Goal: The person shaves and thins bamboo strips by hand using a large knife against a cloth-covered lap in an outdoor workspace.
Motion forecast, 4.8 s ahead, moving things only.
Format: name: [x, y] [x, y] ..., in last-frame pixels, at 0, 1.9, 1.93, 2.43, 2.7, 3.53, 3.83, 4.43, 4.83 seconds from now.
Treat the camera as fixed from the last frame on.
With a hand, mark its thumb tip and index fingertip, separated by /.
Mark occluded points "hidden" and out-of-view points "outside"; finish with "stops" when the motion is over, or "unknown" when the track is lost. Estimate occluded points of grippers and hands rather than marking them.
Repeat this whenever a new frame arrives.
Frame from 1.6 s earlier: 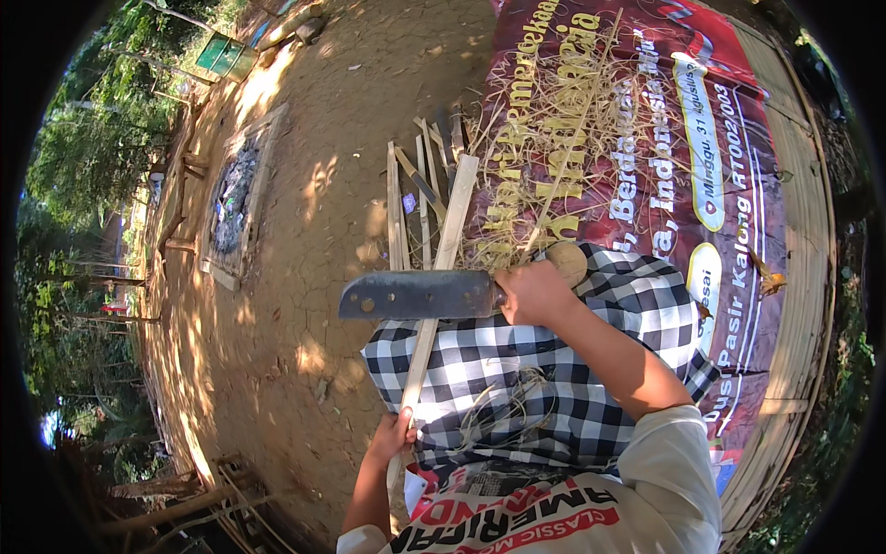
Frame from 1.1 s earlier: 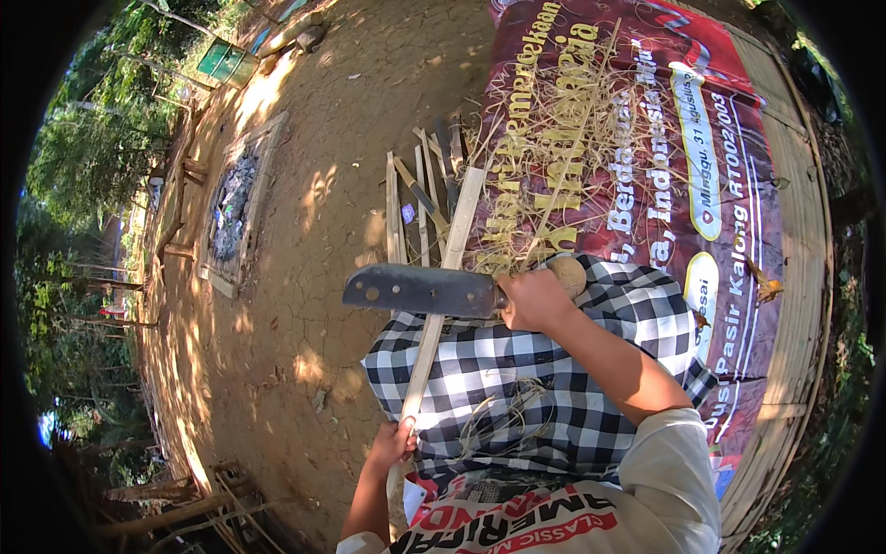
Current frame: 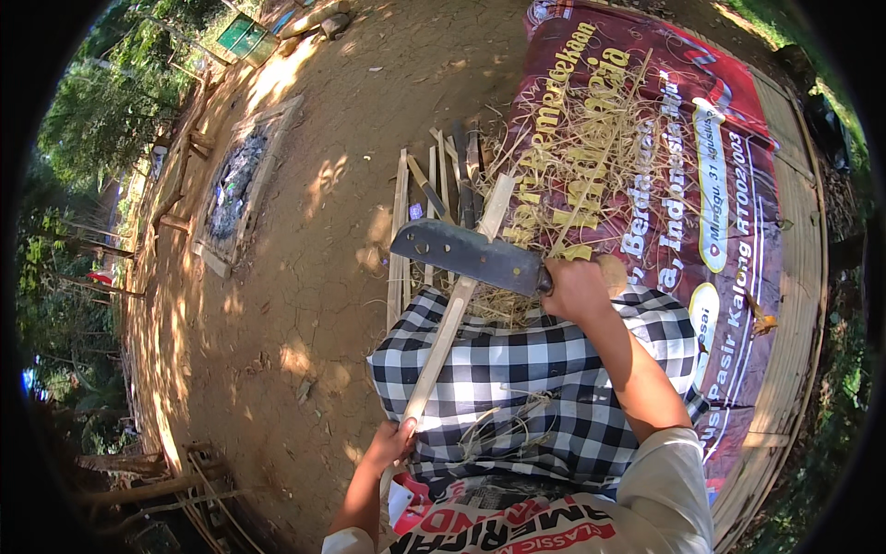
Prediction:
large knife with perforated blade and wooden handle: [498, 265] [473, 291] [477, 300] [540, 221] [553, 205] [632, 202] [568, 218] [602, 230] [640, 261]
long bamboo strip with pale and dark faces: [444, 337] [426, 337] [426, 339] [424, 332] [420, 327] [451, 360] [457, 355] [482, 367] [499, 378]
left hand: [412, 419]/[408, 444] [408, 411]/[404, 432] [408, 411]/[405, 432] [404, 407]/[401, 430] [407, 409]/[406, 437] [424, 422]/[398, 422] [424, 419]/[400, 423] [429, 421]/[404, 425] [414, 423]/[396, 420]
right hand: [548, 288]/[553, 275] [525, 303]/[528, 288] [523, 306]/[525, 289] [568, 266]/[574, 256] [579, 256]/[585, 247] [603, 268]/[601, 256] [577, 280]/[572, 272] [594, 300]/[599, 291] [609, 352]/[620, 338]

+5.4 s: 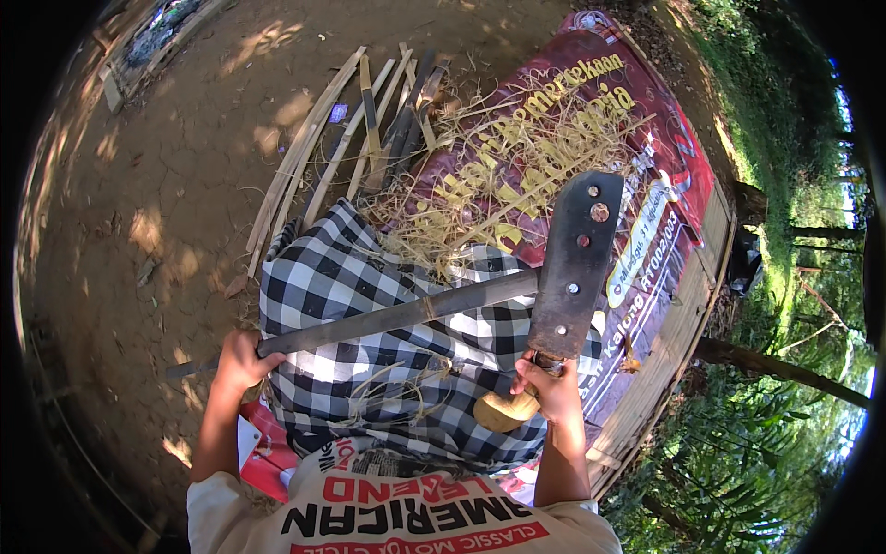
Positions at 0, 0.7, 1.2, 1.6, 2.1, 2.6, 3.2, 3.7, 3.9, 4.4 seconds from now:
large knife with perforated blade and wooden handle: [568, 296] [573, 273] [490, 279] [488, 277] [469, 284] [406, 297] [504, 255] [477, 270] [529, 251] [439, 280]
long bamboo strip with pale and dark faces: [382, 321] [377, 312] [383, 315] [381, 312] [373, 307] [373, 302] [373, 296] [361, 300] stops
right hand: [520, 362]/[531, 354] [518, 345]/[528, 333] [471, 364]/[480, 351] [467, 359]/[471, 345] [454, 362]/[461, 347] [426, 378]/[430, 370] [467, 342]/[474, 322] [460, 345]/[465, 333] [490, 330]/[497, 310] [442, 357]/[448, 352]

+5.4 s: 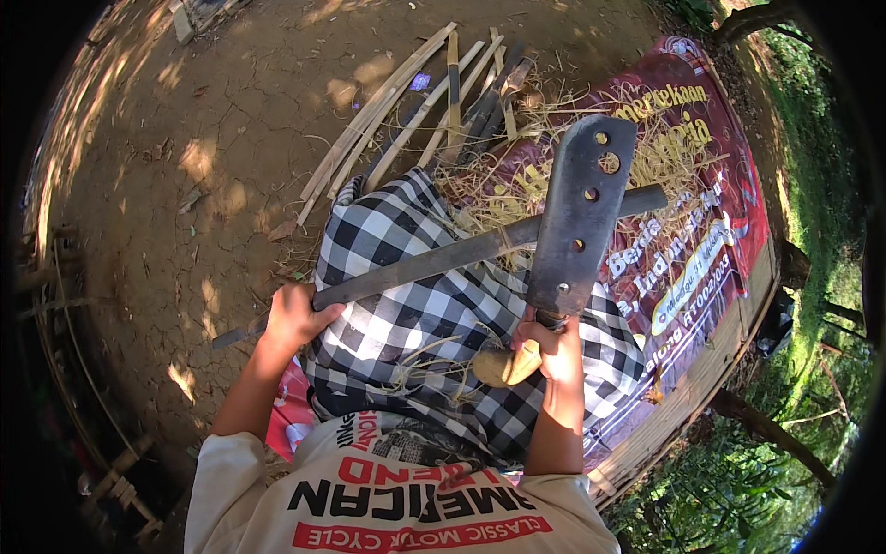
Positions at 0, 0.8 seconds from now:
large knife with perforated blade and wooden handle: [572, 248] [517, 253]
right hand: [522, 328]/[530, 310] [497, 338]/[500, 323]

